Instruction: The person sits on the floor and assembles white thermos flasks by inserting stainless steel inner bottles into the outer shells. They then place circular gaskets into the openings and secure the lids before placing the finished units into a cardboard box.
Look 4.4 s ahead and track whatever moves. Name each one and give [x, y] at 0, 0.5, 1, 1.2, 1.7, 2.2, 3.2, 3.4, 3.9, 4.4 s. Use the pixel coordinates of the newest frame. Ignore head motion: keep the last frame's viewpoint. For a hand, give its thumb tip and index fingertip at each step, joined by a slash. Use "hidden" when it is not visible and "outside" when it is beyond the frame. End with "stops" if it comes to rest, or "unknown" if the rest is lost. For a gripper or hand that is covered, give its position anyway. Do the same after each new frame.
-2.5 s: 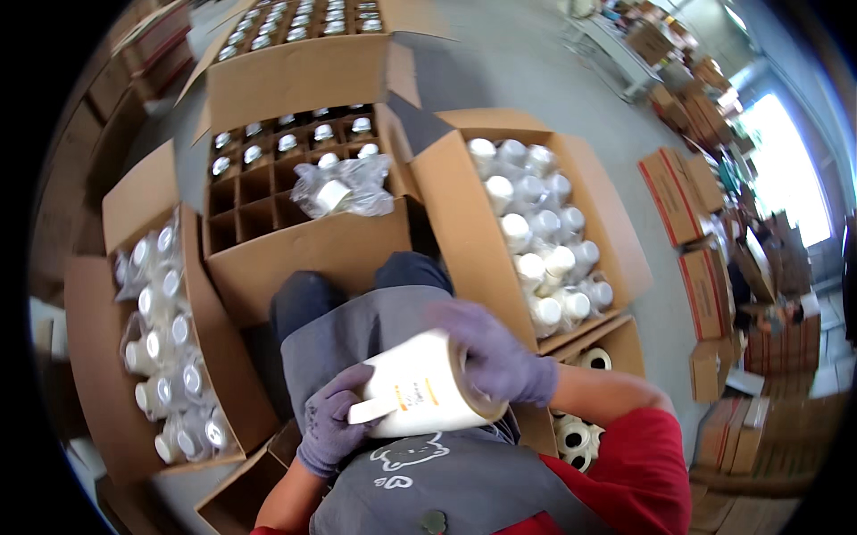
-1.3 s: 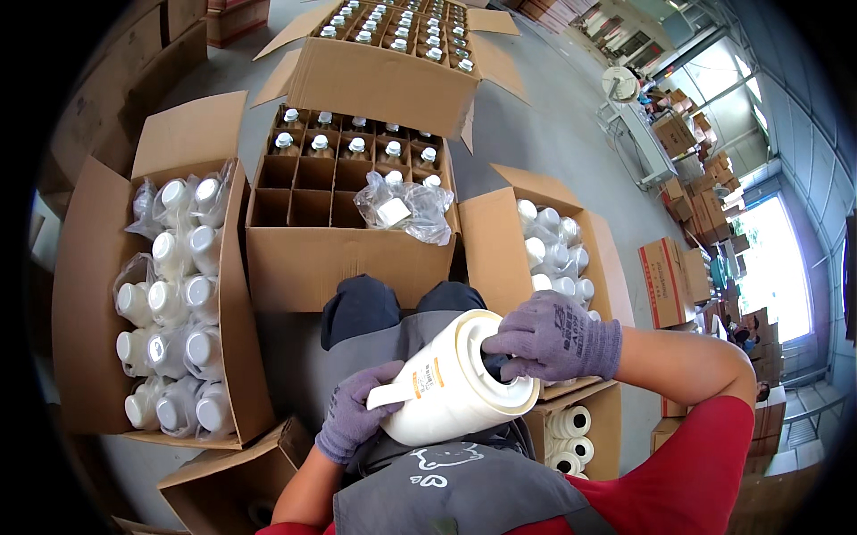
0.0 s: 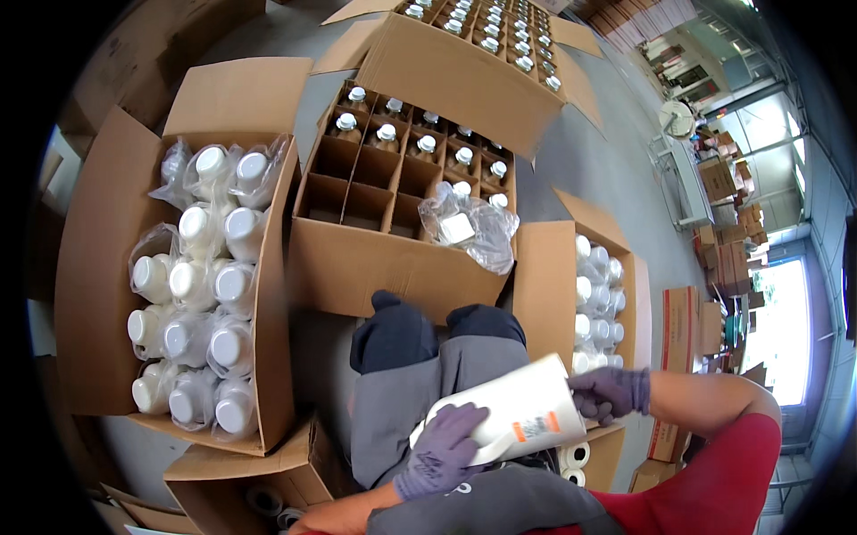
cream thermos flask with handle: [506, 415] [479, 387] [479, 385] [427, 363] [369, 261] [398, 278] [468, 367] stops
cream cup lid: [457, 229] [457, 229] [457, 229] [457, 228] [490, 222] [496, 320] hidden hidden hidden hidden
clear plastic bag: [473, 227] [473, 227] [473, 227] [473, 227] [473, 227] [473, 227] [450, 214] [454, 229] [490, 241] [482, 372]
cream round base with black center: [570, 397] [507, 351] [504, 341] [424, 311] hidden hidden [479, 307] [469, 299] [469, 299] hidden
left hand: [482, 454]/[471, 443] [427, 404]/[422, 390] [452, 407]/[439, 381] [399, 387]/[390, 373] [368, 302]/[367, 280] [404, 330]/[412, 303] [435, 391]/[435, 376] [410, 260]/[380, 220] [429, 332]/[436, 304] [436, 476]/[448, 464]
right hand: [562, 378]/[568, 400] [526, 347]/[513, 327] [510, 324]/[510, 315] [457, 234]/[461, 208] [488, 231]/[501, 208] [556, 378]/[516, 354] [435, 212]/[455, 203] [456, 247]/[456, 242] [547, 357]/[550, 343] [541, 436]/[527, 441]

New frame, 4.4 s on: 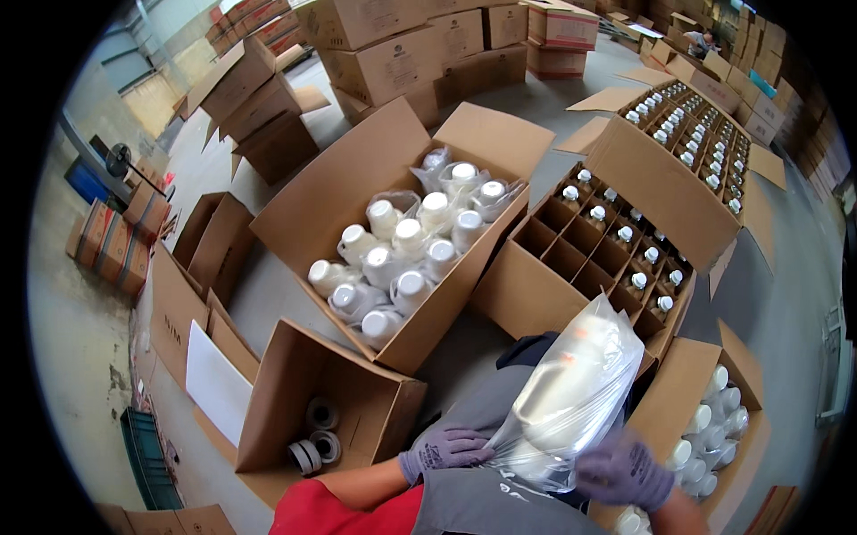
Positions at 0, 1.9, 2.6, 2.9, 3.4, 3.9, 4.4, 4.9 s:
cream thermos flask with handle: [569, 395] [410, 203] [409, 194] stops
clear plastic bag: [576, 385] [411, 205] [408, 192] stops
white thermos flask with handle: [433, 167] [436, 151] [545, 406] [553, 399] [539, 407] [539, 407] [517, 403] [482, 439]
white cup lid: hidden hidden [585, 320] [608, 320] [589, 330] [613, 268] [592, 252] [592, 252]
clear plastic bag: [431, 170] [433, 148] [563, 399] [574, 393] [621, 248] [585, 257] stops
left hand: [477, 456]/[495, 449] [422, 209]/[426, 188] [563, 333]/[582, 329] [595, 296]/[610, 314] [581, 322]/[603, 297] [585, 329]/[585, 282] [565, 322]/[572, 293] [515, 399]/[542, 367]
right hand: [583, 475]/[569, 462] [434, 166]/[442, 168] [594, 401]/[612, 377] [611, 301]/[610, 289] [626, 262]/[634, 256] [611, 269]/[623, 251] [610, 274]/[622, 262] [577, 381]/[571, 364]

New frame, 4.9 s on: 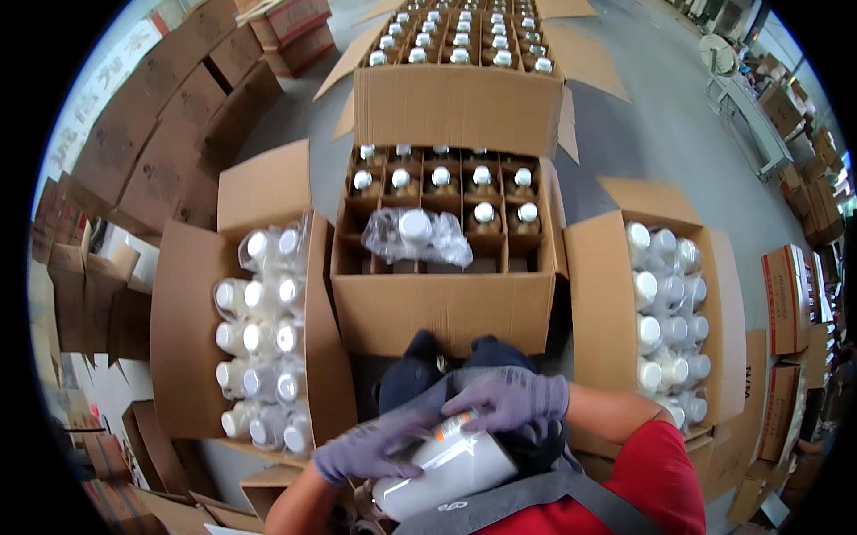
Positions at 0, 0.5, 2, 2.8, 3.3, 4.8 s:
white thermos flask with handle: [449, 471] [461, 435] [461, 435] [479, 442] [559, 454] [496, 478]
shiny steel inner bottle: [483, 218] [484, 231] [594, 368] [549, 410] [474, 496] hidden
left hand: [419, 474]/[427, 416] [470, 322]/[474, 306] [467, 396]/[485, 373] [449, 515]/[454, 461] [530, 475]/[516, 464] [474, 500]/[504, 472]
right hand: [469, 410]/[455, 390] [483, 238]/[485, 215] [656, 357]/[642, 309] [569, 427]/[561, 390] [583, 434]/[557, 435] [544, 490]/[516, 462]

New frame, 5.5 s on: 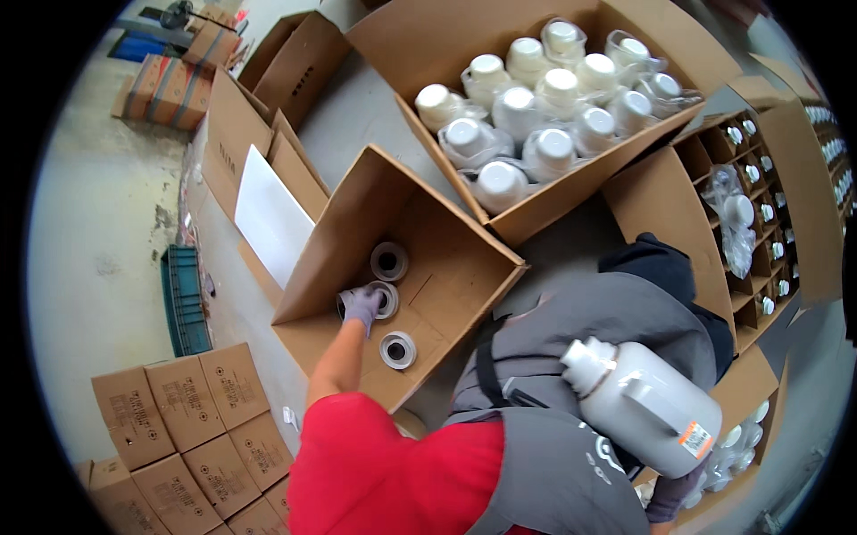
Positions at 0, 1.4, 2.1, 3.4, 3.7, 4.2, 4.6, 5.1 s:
white thermos flask with handle: [653, 408] [609, 384] [609, 384] [637, 402] [630, 410] [630, 406] [650, 398] [642, 396]
white round base with black center: [354, 305] [694, 473] [749, 481] [694, 451] [686, 453] [680, 457] [702, 439] [703, 437]
left hand: [391, 278]/[383, 274] [666, 463]/[706, 444] [719, 480]/[759, 483] [638, 399]/[636, 375] [631, 394]/[628, 370] [626, 384]/[622, 368] [623, 411]/[630, 391] [625, 397]/[626, 379]
right hand: [683, 458]/[699, 445] [603, 493]/[766, 440] [722, 526]/[783, 432] [663, 485]/[726, 417] [713, 483]/[709, 458] [681, 459]/[688, 437] [680, 449]/[708, 399] [676, 457]/[724, 410]

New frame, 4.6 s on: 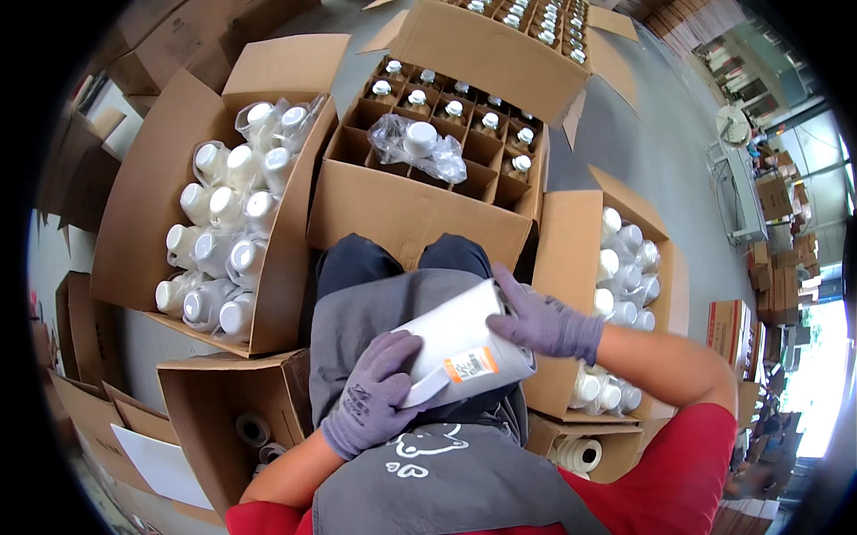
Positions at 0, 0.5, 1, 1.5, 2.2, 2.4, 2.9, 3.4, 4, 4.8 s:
white thermos flask with handle: [458, 348] [445, 357] [454, 358] [437, 351] [428, 313] [423, 287] [454, 302] [304, 184] [312, 194] [441, 238]
white cup lid: [419, 139] [419, 139] [419, 139] [419, 139] [419, 139] [419, 139] [419, 139] [417, 132] [400, 209] hidden
white round base with black center: [514, 328] [498, 336] [517, 346] [489, 334] [469, 272] [446, 242] [476, 264] hidden hidden [443, 230]
left hand: [417, 397]/[398, 385] [406, 389]/[388, 380] [406, 385]/[392, 380] [384, 379]/[377, 372] [395, 357]/[379, 352] [377, 328]/[369, 299] [393, 315]/[393, 295] [289, 227]/[301, 216] [305, 243]/[326, 226] [386, 309]/[397, 288]
right hand: [498, 362]/[483, 300] [494, 375]/[489, 298] [522, 358]/[520, 328] [494, 347]/[489, 316] [465, 273]/[475, 282] [499, 231]/[485, 234] [572, 274]/[578, 259] [416, 145]/[432, 109] [447, 255]/[458, 202] [367, 132]/[395, 116]

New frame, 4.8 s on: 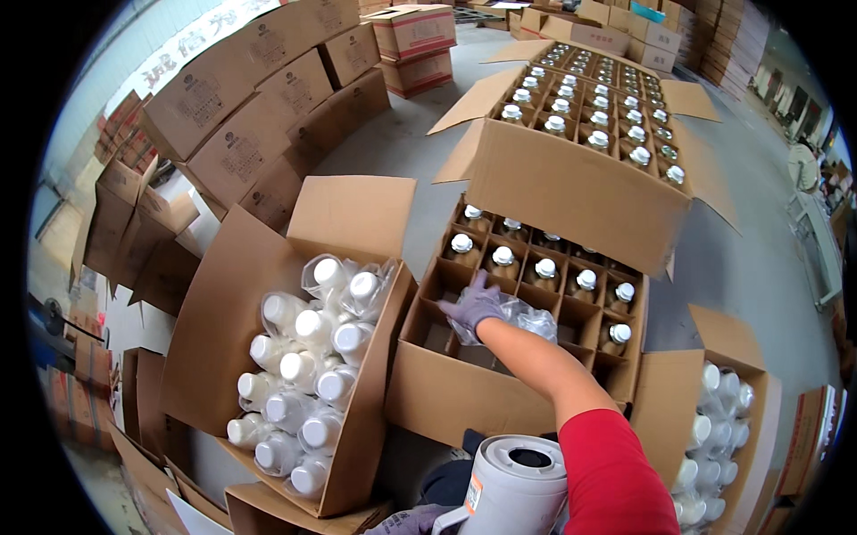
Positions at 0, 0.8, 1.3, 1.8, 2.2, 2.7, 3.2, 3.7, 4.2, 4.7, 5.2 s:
white thermos flask with handle: [516, 495] [513, 533] outside [550, 532] outside [733, 532] outside outside outside [735, 514] [729, 396]
white cup lid: hidden hidden hidden outside hidden hidden hidden hidden hidden hidden [739, 385]
clear plastic bag: [509, 318] [546, 409] [447, 517] [541, 496] outside outside outside outside outside [721, 525] [724, 398]
cream thermos flask in plastic bag: [745, 395] [745, 395] [745, 395] [745, 395] [745, 395] [745, 395] [722, 381] [713, 398] [707, 382] [768, 374] [763, 306]
left hand: outside/[468, 520] [442, 470]/[450, 450] outside outside outside [734, 416]/[742, 405] [719, 401]/[721, 387] [729, 389]/[729, 386] [722, 369]/[719, 372] [759, 354]/[763, 349] [751, 311]/[747, 304]
right hand: [449, 307]/[482, 280] [576, 529]/[576, 527] outside outside/[565, 492] outside outside outside outside outside [736, 519]/[741, 521] [714, 410]/[713, 411]

